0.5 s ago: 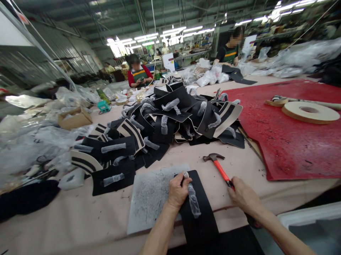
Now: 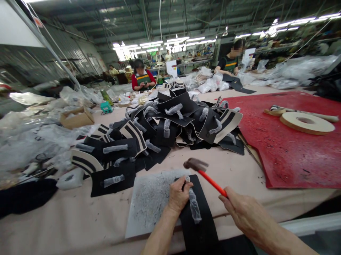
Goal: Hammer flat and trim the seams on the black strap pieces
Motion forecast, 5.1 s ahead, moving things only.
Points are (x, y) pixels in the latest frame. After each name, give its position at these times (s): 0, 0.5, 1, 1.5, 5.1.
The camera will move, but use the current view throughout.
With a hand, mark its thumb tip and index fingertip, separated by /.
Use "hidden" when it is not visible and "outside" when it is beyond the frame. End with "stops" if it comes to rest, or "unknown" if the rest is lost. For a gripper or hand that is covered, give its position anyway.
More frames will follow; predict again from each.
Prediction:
red and black claw hammer: (224, 193) (228, 191) (228, 186) stops
right hand: (221, 197)/(226, 202) (226, 196)/(230, 202) (227, 192)/(229, 200) (193, 208)/(192, 195) (204, 149)/(205, 146)

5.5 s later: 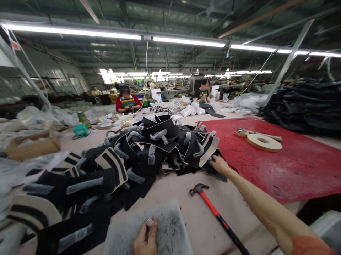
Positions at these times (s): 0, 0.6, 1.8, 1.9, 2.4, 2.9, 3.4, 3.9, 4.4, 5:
red and black claw hammer: (217, 216) (217, 216) (217, 216) (217, 216) (220, 217) (217, 213) (214, 231) (219, 218) (224, 220) (224, 220)
small metal punch: hidden (149, 224) (170, 209) (171, 208) (175, 210) (177, 212) (178, 215) (177, 213) (177, 214) (137, 208)
black panel with wrapped strap: (215, 166) (203, 246) (190, 249) (191, 250) outside outside outside outside outside (192, 248)
right hand: (208, 159)/(210, 158) (198, 220)/(197, 207) (183, 240)/(180, 232) (183, 241)/(180, 233) (218, 221)/(218, 218) (213, 221)/(217, 231) (213, 228)/(218, 236) (218, 225)/(222, 234) outside/(184, 248) (192, 232)/(193, 226)

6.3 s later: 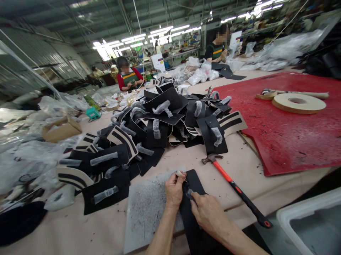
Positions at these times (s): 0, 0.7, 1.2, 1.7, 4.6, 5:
red and black claw hammer: (232, 183) (232, 186) (219, 192) (224, 181) (232, 183) (232, 183)
small metal punch: (178, 174) (183, 176) (184, 179) (184, 178) (157, 187) (158, 187)
black panel with wrapped strap: (106, 193) (106, 193) (106, 193) (106, 193) hidden (191, 209)
left hand: (183, 174)/(184, 173) (187, 179)/(189, 178) (187, 181)/(189, 182) (187, 181)/(189, 183) (161, 186)/(163, 190) (164, 184)/(165, 184)
right hand: (194, 200)/(192, 197) (231, 190)/(233, 190) (220, 193)/(224, 198) (222, 190)/(225, 195) unknown

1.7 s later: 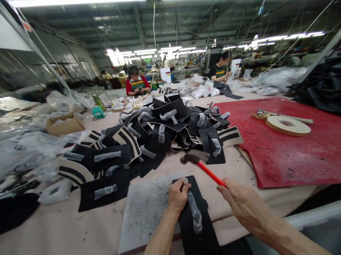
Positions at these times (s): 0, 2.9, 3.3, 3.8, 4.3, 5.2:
red and black claw hammer: (223, 185) (228, 192) (228, 192) (228, 192) (228, 192) (227, 196)
small metal punch: (185, 182) (158, 188) (159, 187) (172, 181) (174, 180) (179, 182)
black panel with wrapped strap: (104, 191) hidden (189, 214) (190, 214) (189, 214) (191, 216)
left hand: (187, 185)/(189, 187) (162, 187)/(164, 191) (166, 185)/(166, 186) (178, 180)/(177, 178) (180, 179)/(179, 179) (183, 184)/(184, 182)

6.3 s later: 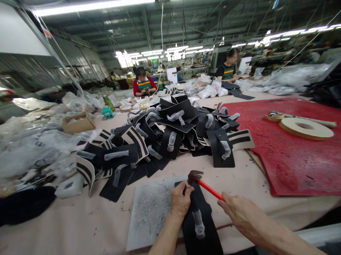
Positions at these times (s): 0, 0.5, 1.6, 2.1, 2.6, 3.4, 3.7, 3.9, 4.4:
red and black claw hammer: (222, 199) (233, 195) stops
small metal punch: (188, 185) (187, 182) (161, 181) (158, 181) (176, 177) (185, 175) (186, 176) (186, 176) (190, 180)
black panel with wrapped strap: (199, 220) (198, 216) (190, 224) (201, 208) (199, 212) (199, 213) (200, 214) (200, 214) (201, 217)
left hand: (190, 185)/(192, 188) (191, 185)/(192, 184) (166, 181)/(166, 183) (163, 180)/(163, 179) (182, 178)/(182, 178) (190, 176)/(190, 176) (191, 177)/(191, 177) (191, 177)/(192, 178) (194, 183)/(196, 182)
right hand: (219, 197)/(222, 204) (206, 199)/(204, 186) (202, 238)/(185, 230) (202, 197)/(204, 196) (193, 203)/(195, 190) (195, 202)/(192, 199) (195, 202)/(193, 199) (195, 203)/(193, 199) (234, 197)/(233, 196)

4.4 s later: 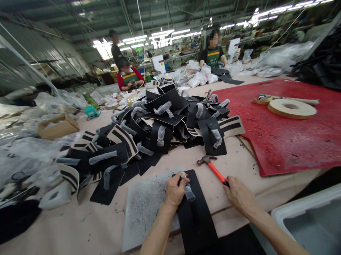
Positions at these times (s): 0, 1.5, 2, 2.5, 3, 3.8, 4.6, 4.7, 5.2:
red and black claw hammer: (225, 183) (223, 175) (227, 180) stops
small metal punch: (183, 176) (184, 176) (182, 176) (158, 182) (159, 183) (160, 182) (172, 173) (174, 174) (176, 173)
black panel with wrapped strap: (195, 211) (194, 208) (193, 207) (190, 194) hidden hidden hidden hidden hidden
black panel with wrapped strap: (213, 137) (213, 137) (213, 137) (213, 137) (213, 137) (204, 172) (195, 207) stops
left hand: (187, 178)/(188, 176) (186, 179)/(189, 179) (184, 175)/(185, 177) (164, 181)/(164, 183) (163, 181)/(163, 182) (164, 181)/(165, 183) (178, 173)/(176, 170) (180, 173)/(178, 171) (181, 174)/(181, 174)
right hand: (227, 185)/(226, 185) (222, 177)/(225, 184) (189, 207)/(188, 194) (197, 175)/(193, 177) (183, 162)/(181, 154) (204, 164)/(203, 154) (190, 205)/(188, 191) stops

